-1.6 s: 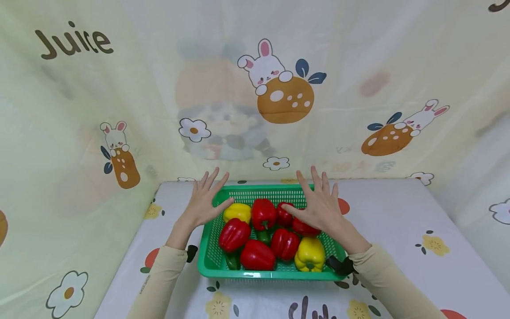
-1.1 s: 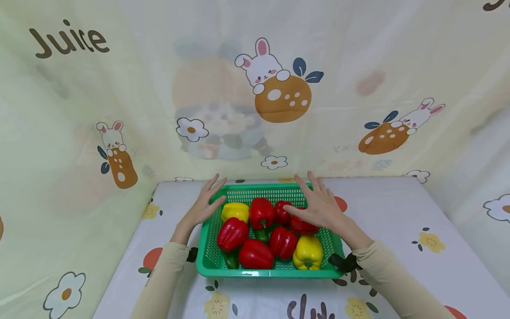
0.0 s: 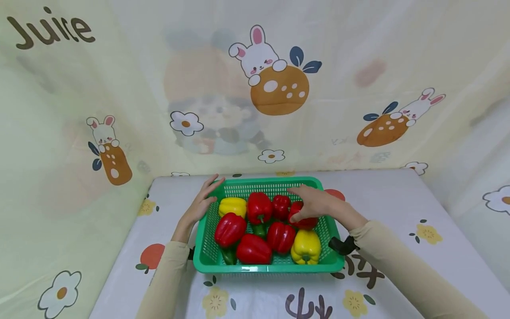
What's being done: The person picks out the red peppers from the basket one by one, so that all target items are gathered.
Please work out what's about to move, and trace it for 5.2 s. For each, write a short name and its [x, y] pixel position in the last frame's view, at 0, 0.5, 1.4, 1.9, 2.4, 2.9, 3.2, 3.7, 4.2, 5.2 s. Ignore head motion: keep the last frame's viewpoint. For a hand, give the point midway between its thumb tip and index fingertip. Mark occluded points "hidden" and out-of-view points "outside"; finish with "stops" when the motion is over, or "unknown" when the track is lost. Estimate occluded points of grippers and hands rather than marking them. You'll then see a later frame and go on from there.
red bell pepper: [259, 207] [261, 209] [257, 206] [269, 187] [300, 167] [332, 164] [342, 175] [349, 182] stops
right hand: [295, 203] [271, 206] [265, 202] [279, 184] [310, 164] [341, 161] [352, 171] [359, 178] [361, 179] [331, 175]

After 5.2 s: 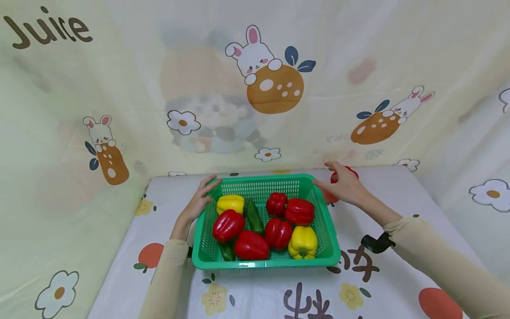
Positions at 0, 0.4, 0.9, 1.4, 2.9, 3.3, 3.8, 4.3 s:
red bell pepper: [299, 212] [299, 212] [299, 212] [300, 212] [321, 185] [342, 181] [357, 193] [363, 199]
right hand: [326, 172] [297, 198] [293, 204] [295, 204] [324, 178] [347, 176] [361, 187] [368, 192]

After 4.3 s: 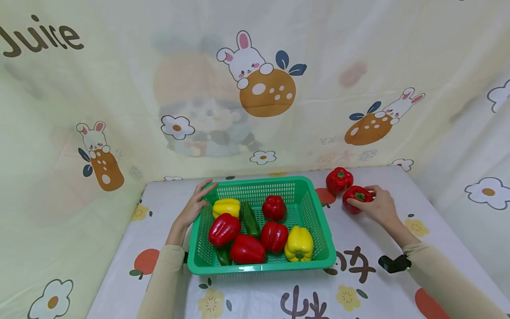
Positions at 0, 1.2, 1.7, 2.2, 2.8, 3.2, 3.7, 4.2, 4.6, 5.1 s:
red bell pepper: [224, 229] [224, 229] [224, 229] [224, 229] [224, 229] [223, 229] [222, 230] [229, 224] [244, 213] [273, 192]
right hand: [363, 193] [358, 182] [327, 176] [279, 189] [248, 208] [238, 217] [237, 218] [242, 212] [255, 202] [285, 181]

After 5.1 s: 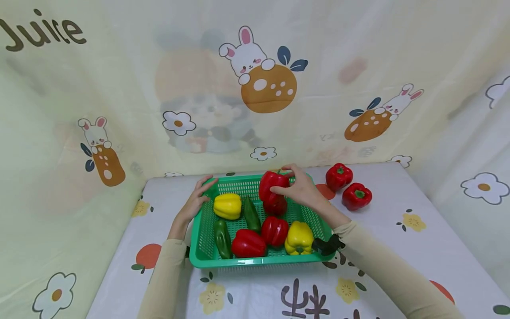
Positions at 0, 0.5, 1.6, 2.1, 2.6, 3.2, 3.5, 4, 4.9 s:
red bell pepper: [273, 188] [310, 165] [365, 157] [368, 170] stops
right hand: [285, 177] [322, 159] [375, 152] [378, 165] [374, 170] [371, 168] [370, 167] [369, 165] [373, 166]

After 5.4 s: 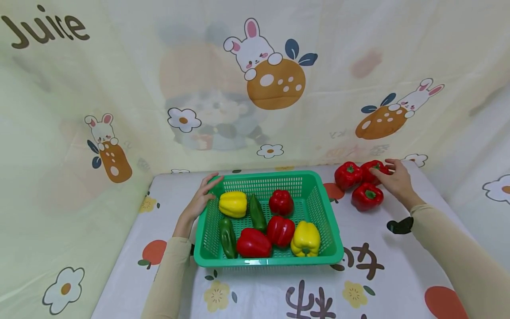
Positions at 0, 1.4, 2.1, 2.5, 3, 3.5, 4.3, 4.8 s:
right hand: [384, 163] [370, 161] [325, 171] [293, 187] [261, 216] [254, 230] [249, 239] [251, 230]

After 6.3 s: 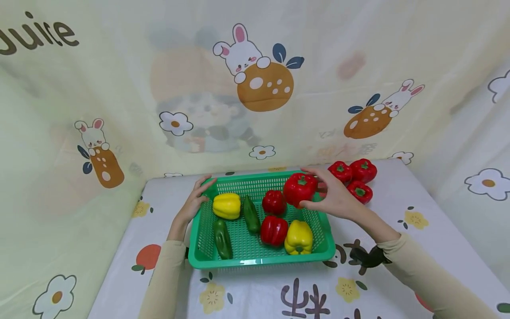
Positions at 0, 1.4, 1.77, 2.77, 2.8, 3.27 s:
red bell pepper: [300, 190] [380, 168] [388, 172] [382, 184] stops
right hand: [308, 185] [384, 165] [394, 167] [386, 179] stops

